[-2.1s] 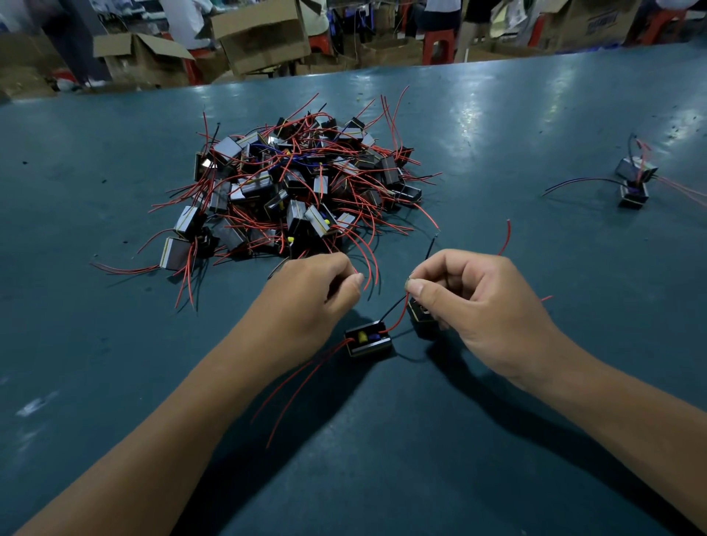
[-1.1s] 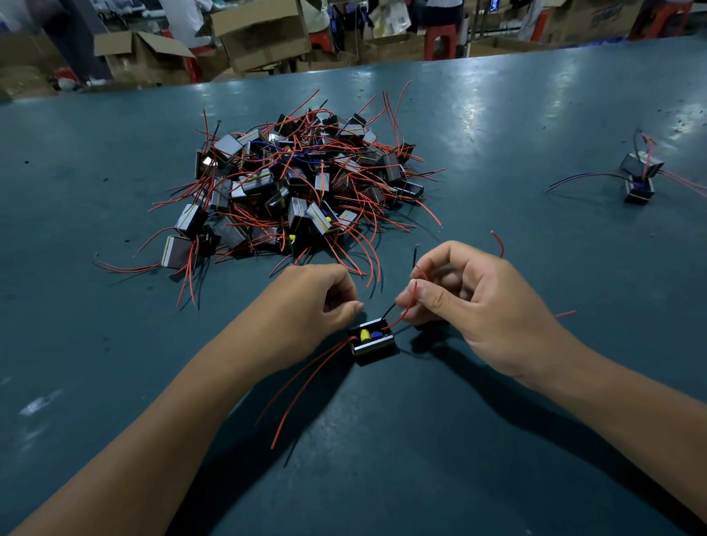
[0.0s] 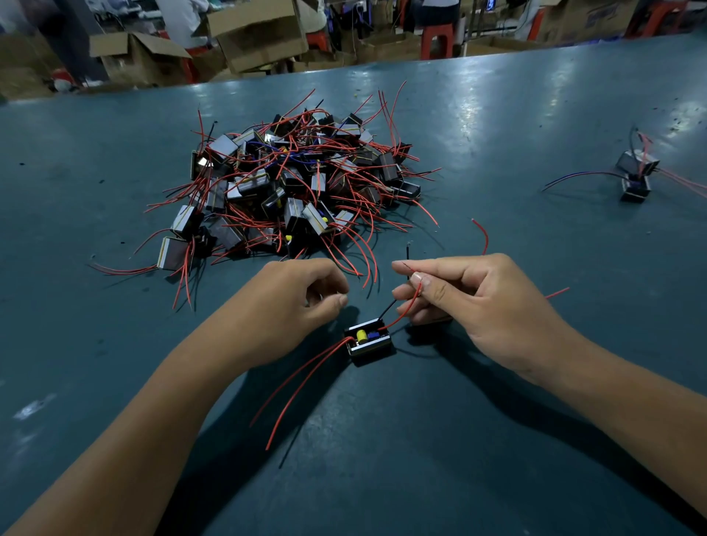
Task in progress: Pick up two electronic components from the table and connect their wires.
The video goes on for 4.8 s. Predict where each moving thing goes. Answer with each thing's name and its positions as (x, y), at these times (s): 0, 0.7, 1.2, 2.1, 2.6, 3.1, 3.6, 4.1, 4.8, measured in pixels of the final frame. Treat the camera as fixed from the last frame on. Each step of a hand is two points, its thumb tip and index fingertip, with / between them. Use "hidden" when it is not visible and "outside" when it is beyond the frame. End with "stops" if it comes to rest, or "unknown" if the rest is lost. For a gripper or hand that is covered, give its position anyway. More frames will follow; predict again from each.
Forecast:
black electronic module with red and black wires: (429, 327) (422, 322) (418, 319) stops
left hand: (347, 296)/(348, 297) (419, 299)/(411, 293) (407, 285)/(403, 294) (406, 289)/(397, 296) (409, 293)/(400, 302) (390, 280)/(397, 278) (389, 286)/(389, 294) (378, 281)/(383, 272) (386, 301)/(386, 314)
right hand: (417, 280)/(395, 265) (418, 276)/(425, 278) (415, 278)/(414, 281) (410, 277)/(406, 284) (404, 281)/(407, 288) (403, 282)/(408, 290) (402, 289)/(404, 296) (401, 293)/(406, 301) (401, 303)/(406, 309)

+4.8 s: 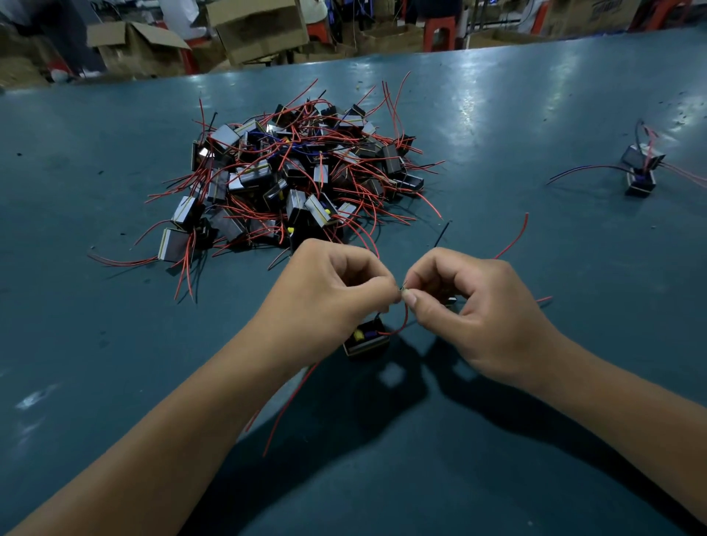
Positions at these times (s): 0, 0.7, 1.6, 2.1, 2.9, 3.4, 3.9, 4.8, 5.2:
black electronic module with yellow and blue parts and red wires: (366, 337) (367, 339) (373, 334) (376, 336) (376, 337) stops
left hand: (391, 292)/(390, 306) (398, 274)/(393, 274) (394, 280)/(406, 268) (392, 282)/(401, 282) (398, 287)/(390, 295) (403, 283)/(413, 276) (393, 282)/(416, 255) (389, 275)/(401, 272) (378, 277)/(395, 284)
right hand: (405, 294)/(410, 300) (409, 289)/(414, 299) (409, 287)/(417, 294) (410, 309)/(409, 314) (406, 298)/(410, 307) (419, 273)/(421, 284) (421, 274)/(419, 283) (413, 298)/(417, 307) (409, 305)/(413, 313)

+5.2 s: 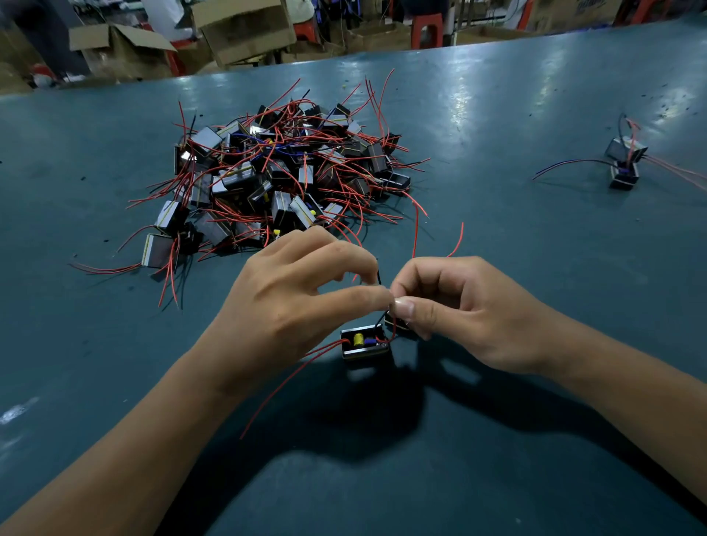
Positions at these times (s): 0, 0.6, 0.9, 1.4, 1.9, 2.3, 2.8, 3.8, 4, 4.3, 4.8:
black electronic module with yellow and blue parts and red wires: (365, 341) (363, 342) (366, 340) (369, 340) (369, 341) (367, 342) (341, 345) (340, 345) (340, 346) (339, 344) (342, 350)
black electronic module with red and black wires: (400, 323) (401, 326) (409, 320) (411, 320) (413, 319) (415, 319) (421, 326) (419, 339) (424, 333) stops
left hand: (362, 278)/(379, 284) (390, 281)/(392, 280) (388, 277)/(378, 295) (387, 289)/(387, 309) (383, 285)/(381, 300) (402, 301)/(399, 298) (374, 294)/(375, 317) (372, 271)/(381, 258) (388, 291)/(402, 272) (385, 287)/(385, 285) (390, 297)/(382, 300)
right hand: (392, 306)/(398, 314) (394, 305)/(396, 314) (392, 289)/(397, 297) (390, 288)/(390, 292) (392, 287)/(394, 293) (397, 272)/(402, 281) (405, 260)/(411, 286) (394, 296)/(393, 303) (396, 298)/(391, 307) (395, 304)/(392, 308) (388, 309)/(388, 314)

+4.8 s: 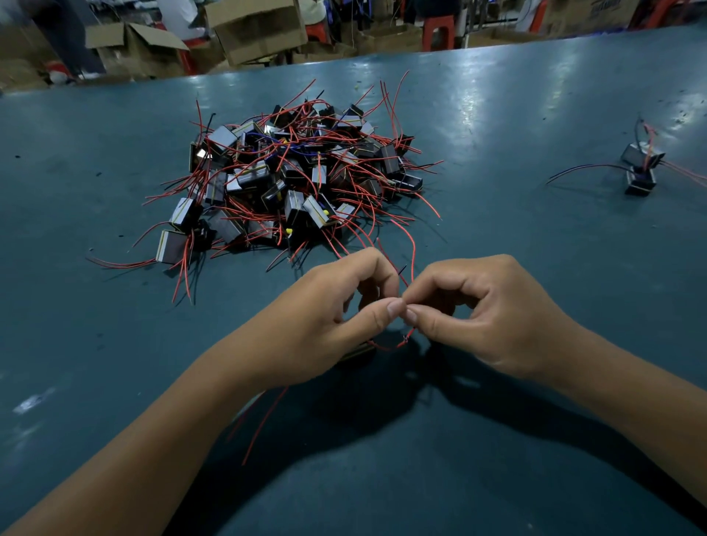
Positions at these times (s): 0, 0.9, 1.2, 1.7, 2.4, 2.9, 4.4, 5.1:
left hand: (405, 298)/(397, 302) (388, 292)/(390, 289) (388, 285)/(388, 285) (393, 290)/(395, 290) (388, 293)/(380, 311) (362, 293)/(357, 314) (384, 280)/(392, 283) (385, 280)/(385, 285)
right hand: (403, 310)/(403, 315) (404, 300)/(417, 309) (406, 296)/(419, 306) (406, 296)/(423, 304) (402, 303)/(418, 309) (405, 298)/(424, 307) (405, 291)/(422, 302) (407, 293)/(415, 302)

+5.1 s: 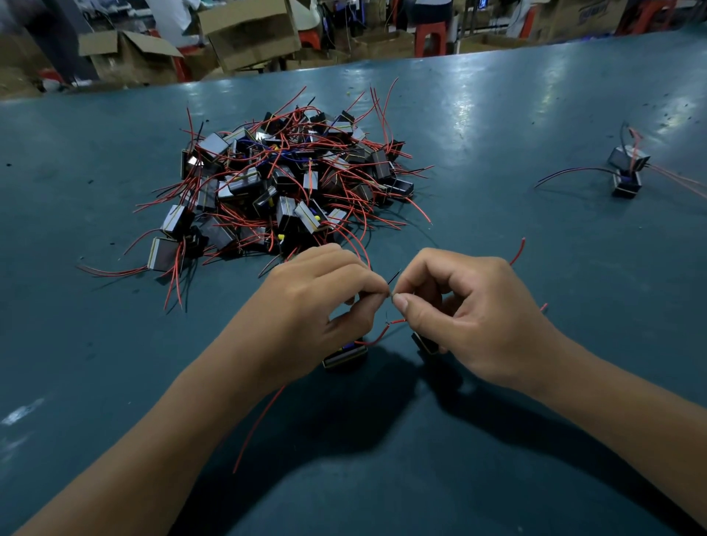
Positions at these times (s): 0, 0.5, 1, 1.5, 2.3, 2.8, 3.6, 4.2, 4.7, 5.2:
left hand: (375, 285)/(375, 289) (376, 289)/(381, 291) (368, 283)/(376, 288) (375, 277)/(380, 264) (383, 282)/(383, 285) (384, 284)/(382, 286) (380, 290)/(378, 302) (379, 276)/(390, 307) (392, 309)/(387, 315) (383, 292)/(383, 296)

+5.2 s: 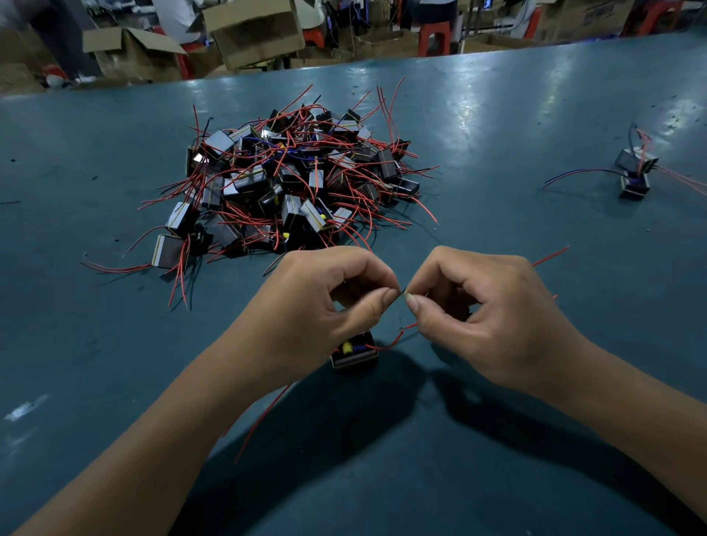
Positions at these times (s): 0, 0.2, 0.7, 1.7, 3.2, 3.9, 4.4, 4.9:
black electronic module with yellow and blue parts and red wires: (353, 350) (354, 350) (355, 351) (354, 352) hidden hidden (365, 360) (365, 355)
black electronic module with red and black wires: hidden hidden (449, 342) (451, 312) (453, 365) (460, 368) (459, 370) (456, 363)
left hand: (391, 292)/(391, 295) (382, 293)/(387, 295) (367, 271)/(370, 274) (385, 282)/(385, 321) (378, 296)/(358, 315) (389, 295)/(379, 299) (380, 299)/(373, 316) (389, 295)/(388, 317)

